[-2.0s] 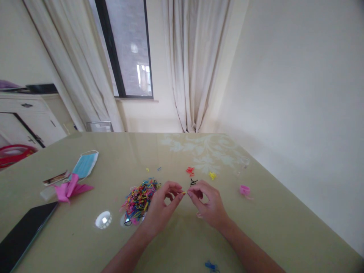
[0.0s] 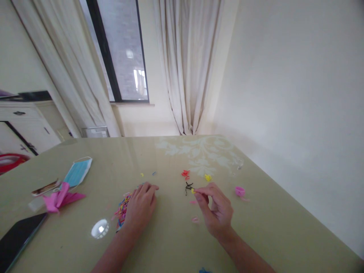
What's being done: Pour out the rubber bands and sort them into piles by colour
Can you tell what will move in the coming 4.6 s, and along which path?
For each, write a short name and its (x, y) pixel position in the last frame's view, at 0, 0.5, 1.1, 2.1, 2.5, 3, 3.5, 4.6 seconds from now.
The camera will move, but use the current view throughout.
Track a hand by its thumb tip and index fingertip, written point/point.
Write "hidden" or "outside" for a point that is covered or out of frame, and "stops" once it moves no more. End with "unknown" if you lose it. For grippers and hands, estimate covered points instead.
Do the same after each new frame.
yellow rubber band: (193, 191) (208, 177) hidden hidden hidden hidden hidden hidden
yellow rubber band: hidden hidden (171, 193) (184, 204) (203, 179) (208, 179) hidden hidden
black rubber band: hidden hidden hidden hidden hidden hidden (171, 192) (186, 208)
left hand: (152, 193)/(158, 190) (161, 188)/(160, 185) (170, 195)/(169, 190) (156, 190)/(159, 187) (151, 192)/(153, 192) (150, 188)/(152, 189) (170, 193)/(172, 188) (152, 193)/(155, 192)
right hand: (199, 192)/(196, 191) (210, 174)/(209, 177) (182, 193)/(181, 188) (190, 204)/(185, 203) (206, 184)/(203, 182) (210, 176)/(209, 178) (183, 190)/(181, 189) (192, 212)/(188, 212)

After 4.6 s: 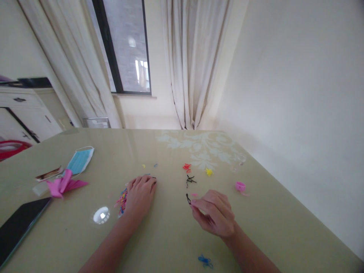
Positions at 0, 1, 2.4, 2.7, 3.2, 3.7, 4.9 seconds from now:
black rubber band: (188, 199) (187, 181) hidden hidden hidden hidden hidden
black rubber band: hidden (162, 179) (175, 189) (186, 183) (191, 179) (188, 183) hidden
red rubber band: hidden hidden (173, 196) (174, 196) (174, 191) (174, 187) (182, 158)
left hand: (154, 184)/(156, 183) (160, 176)/(162, 175) (174, 186)/(174, 187) (169, 184)/(173, 185) (172, 196)/(173, 199) (174, 189)/(175, 189) (158, 185)/(160, 188)
right hand: (194, 203)/(190, 202) (190, 180)/(186, 179) (179, 191)/(177, 191) (189, 187)/(187, 189) (197, 179)/(195, 181) (188, 181)/(187, 182) (184, 150)/(183, 156)

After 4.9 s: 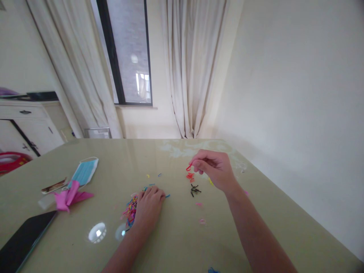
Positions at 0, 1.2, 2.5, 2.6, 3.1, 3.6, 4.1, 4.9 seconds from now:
blue rubber band: (168, 196) (180, 192) (211, 247) hidden hidden hidden hidden hidden
bunch of blue rubber bands: (212, 271) (212, 271) (212, 271) (212, 271) (214, 267) (201, 234) (190, 222) (190, 222)
left hand: (163, 195)/(164, 198) (175, 196)/(178, 196) (165, 194)/(167, 197) (166, 194)/(167, 197) (166, 194)/(167, 197) (166, 194)/(167, 198) (166, 194)/(167, 197) (162, 196)/(165, 194)
right hand: (192, 159)/(190, 165) (182, 193)/(183, 197) (217, 247)/(210, 253) (219, 251)/(211, 256) (218, 268)/(213, 267) (205, 236)/(202, 239) (199, 218)/(194, 219) (201, 207)/(197, 206)

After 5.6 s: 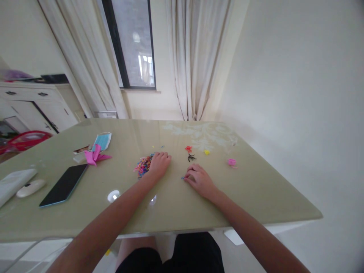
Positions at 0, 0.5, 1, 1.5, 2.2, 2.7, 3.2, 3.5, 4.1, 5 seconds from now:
bunch of blue rubber bands: (183, 179) (208, 168) (212, 169) stops
black rubber band: hidden hidden (172, 157) (175, 158) (178, 158) (175, 155) (178, 158) (184, 145) (189, 155) hidden
left hand: (167, 160)/(168, 161) (166, 161)/(169, 163) (171, 155)/(173, 154) (175, 157)/(174, 157) (178, 158)/(176, 158) (176, 157)/(174, 157) (178, 159)/(177, 159) (167, 157)/(169, 157) (164, 159)/(166, 158) (169, 155)/(169, 155)
right hand: (184, 179)/(185, 179) (209, 167)/(208, 170) (210, 163)/(208, 166) (195, 159)/(194, 162) (211, 166)/(213, 169) (177, 156)/(176, 159) (179, 156)/(179, 158) (186, 145)/(187, 147) (192, 157)/(191, 158) (174, 154)/(173, 154)

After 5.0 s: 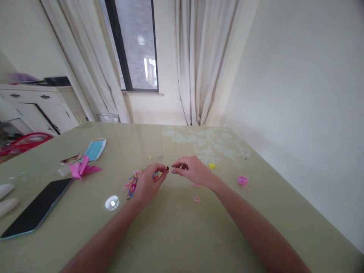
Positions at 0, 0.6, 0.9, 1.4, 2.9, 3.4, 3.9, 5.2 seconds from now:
black rubber band: (168, 168) (172, 174) (174, 171) (191, 166) hidden hidden hidden hidden
left hand: (166, 171)/(167, 171) (173, 176)/(170, 172) (170, 175)/(169, 170) (161, 177)/(164, 178) unknown
right hand: (172, 171)/(172, 170) (174, 171)/(172, 173) (177, 167)/(175, 169) (194, 164)/(192, 167) (191, 166)/(196, 172) (191, 163)/(198, 170) (192, 163)/(196, 169) (175, 170)/(175, 173)

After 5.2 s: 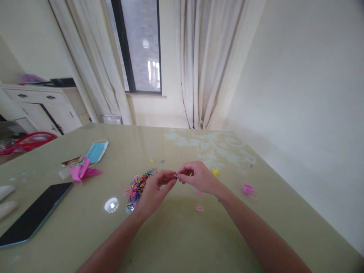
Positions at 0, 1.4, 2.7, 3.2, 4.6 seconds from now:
black rubber band: (176, 176) (194, 173) hidden hidden hidden
blue rubber band: hidden hidden (185, 169) (222, 195) hidden
left hand: (177, 180)/(178, 175) (158, 170)/(159, 172) (165, 179)/(167, 177) (162, 179)/(163, 181) (184, 189)/(185, 188)
right hand: (178, 176)/(178, 180) (197, 172)/(199, 176) (186, 171)/(186, 174) (222, 194)/(224, 200) (189, 190)/(189, 191)

